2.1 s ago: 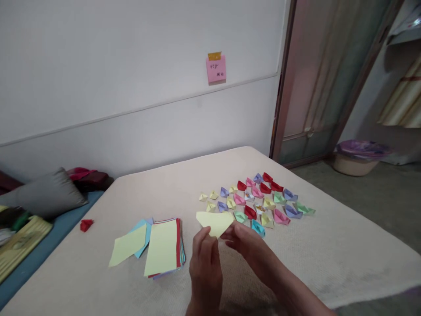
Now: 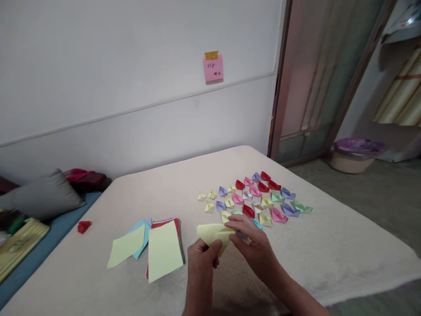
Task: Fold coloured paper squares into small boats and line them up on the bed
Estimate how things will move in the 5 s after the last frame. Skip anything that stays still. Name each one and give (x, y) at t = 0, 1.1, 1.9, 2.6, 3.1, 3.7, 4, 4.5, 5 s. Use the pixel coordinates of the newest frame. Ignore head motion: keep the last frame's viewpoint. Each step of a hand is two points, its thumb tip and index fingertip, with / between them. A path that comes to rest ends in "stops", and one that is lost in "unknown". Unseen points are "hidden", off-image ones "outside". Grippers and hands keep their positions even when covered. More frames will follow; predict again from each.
pale yellow folded origami paper: (216, 234) (220, 240) (221, 240) (222, 239) (218, 238) (223, 252) (222, 249) (219, 245) (217, 243)
left hand: (221, 238)/(221, 246) (215, 237)/(219, 239) (210, 233)/(217, 240) (215, 237)/(218, 243) (209, 236)/(211, 240) (221, 243)/(218, 248) (215, 238)/(207, 237) (211, 237)/(209, 237) (209, 237)/(209, 237)
right hand: (232, 234)/(225, 226) (231, 240)/(224, 238) (231, 240)/(225, 243) (230, 233)/(230, 222) (229, 237)/(231, 228) (228, 253)/(225, 256) (229, 250)/(218, 246) (226, 247)/(216, 244) (221, 246)/(214, 248)

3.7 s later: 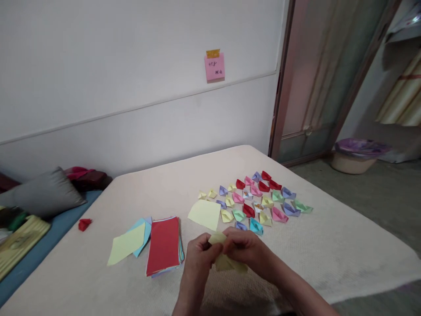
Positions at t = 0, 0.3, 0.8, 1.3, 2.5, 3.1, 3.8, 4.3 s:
pale yellow folded origami paper: (223, 251) (222, 248) (219, 243) (217, 242) (215, 237) (217, 238) (218, 250) (220, 246)
left hand: (222, 242)/(218, 246) (215, 237)/(207, 235) (211, 236)/(210, 236) (209, 236)/(209, 235) (209, 236)/(212, 242) (217, 239)/(217, 249) (208, 234)/(208, 241) (228, 248)/(227, 251)
right hand: (228, 252)/(226, 255) (229, 249)/(218, 244) (226, 246)/(216, 242) (222, 245)/(214, 247) (219, 250)/(208, 248) (224, 248)/(220, 254) (229, 254)/(227, 252) (232, 247)/(230, 246)

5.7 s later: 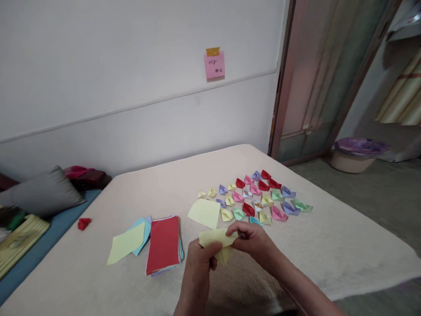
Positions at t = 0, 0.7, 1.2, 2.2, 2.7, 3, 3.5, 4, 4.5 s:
pale yellow folded origami paper: (219, 241) (216, 237) (222, 231) (210, 229) (219, 234) (221, 239) (221, 243) (221, 240) (222, 246)
left hand: (220, 243)/(221, 244) (217, 238)/(218, 244) (204, 235)/(201, 226) (213, 233)/(214, 227) (223, 243)/(225, 234) (217, 235)/(216, 228) (210, 235)/(212, 232) (206, 233)/(208, 234) (217, 242)/(214, 240)
right hand: (231, 243)/(229, 238) (227, 232)/(230, 234) (234, 225)/(240, 227) (222, 238)/(224, 237) (230, 239)/(231, 238) (232, 238)/(233, 237) (233, 237)/(230, 236) (234, 238)/(230, 240) (231, 238)/(229, 230)

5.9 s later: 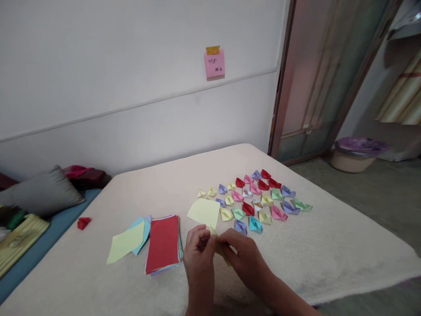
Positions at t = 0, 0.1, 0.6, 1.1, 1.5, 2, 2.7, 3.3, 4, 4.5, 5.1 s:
pale yellow folded origami paper: (216, 241) (215, 238) (217, 249) (224, 251) (221, 246) (215, 243) (216, 243) (216, 242) (218, 242) stops
left hand: (213, 234)/(213, 235) (213, 234)/(214, 237) (211, 234)/(205, 233) (224, 244)/(222, 247) (220, 241)/(219, 246) (212, 238)/(212, 241) (213, 239)/(213, 242) (214, 238)/(214, 241) (215, 237)/(215, 244) (215, 238)/(215, 244) (220, 237)/(220, 246)
right hand: (221, 242)/(221, 252) (220, 243)/(220, 254) (225, 249)/(224, 248) (225, 244)/(228, 239) (227, 239)/(229, 234) (230, 237)/(229, 237) (228, 239)/(228, 231) (228, 237)/(228, 231) (232, 242)/(227, 236) (231, 233)/(225, 233) (224, 232)/(227, 237)

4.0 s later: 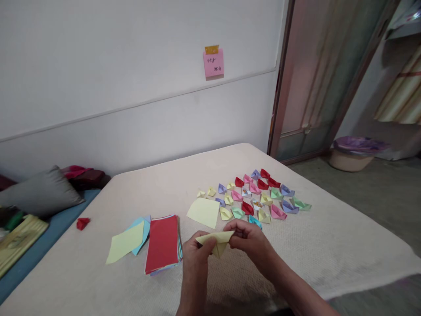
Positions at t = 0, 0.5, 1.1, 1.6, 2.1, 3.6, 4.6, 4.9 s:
left hand: (215, 237)/(215, 244) (214, 237)/(215, 244) (219, 236)/(219, 245) (214, 236)/(212, 236) (213, 239)/(213, 234) (211, 239)/(217, 238) (222, 245)/(224, 242) (222, 239)/(222, 242)
right hand: (231, 241)/(226, 235) (230, 233)/(225, 233) (223, 231)/(226, 237) (229, 227)/(230, 236) (234, 224)/(232, 230) (228, 233)/(230, 239) stops

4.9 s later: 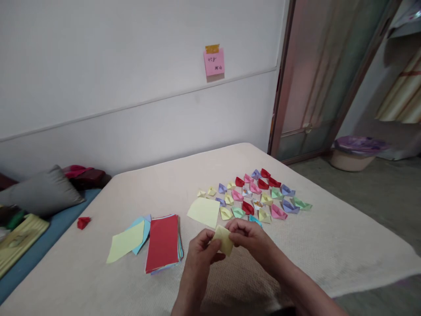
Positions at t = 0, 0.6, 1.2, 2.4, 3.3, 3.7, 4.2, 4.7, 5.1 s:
pale yellow folded origami paper: (224, 241) (222, 240) (222, 234) (220, 236) (213, 229) (218, 230) (220, 242) (223, 242) (222, 237)
left hand: (222, 239)/(223, 241) (220, 239)/(218, 238) (221, 240)/(214, 239) (211, 232)/(217, 242) (211, 233)/(212, 239) (220, 235)/(221, 237) (217, 239)/(218, 237) (217, 243)/(219, 239) (218, 239)/(216, 241)
right hand: (229, 235)/(233, 239) (231, 238)/(229, 235) (234, 237)/(230, 233) (226, 234)/(230, 242) (234, 218)/(237, 236) (223, 231)/(225, 237) (224, 237)/(225, 241) (231, 239)/(226, 243) (233, 234)/(229, 230)

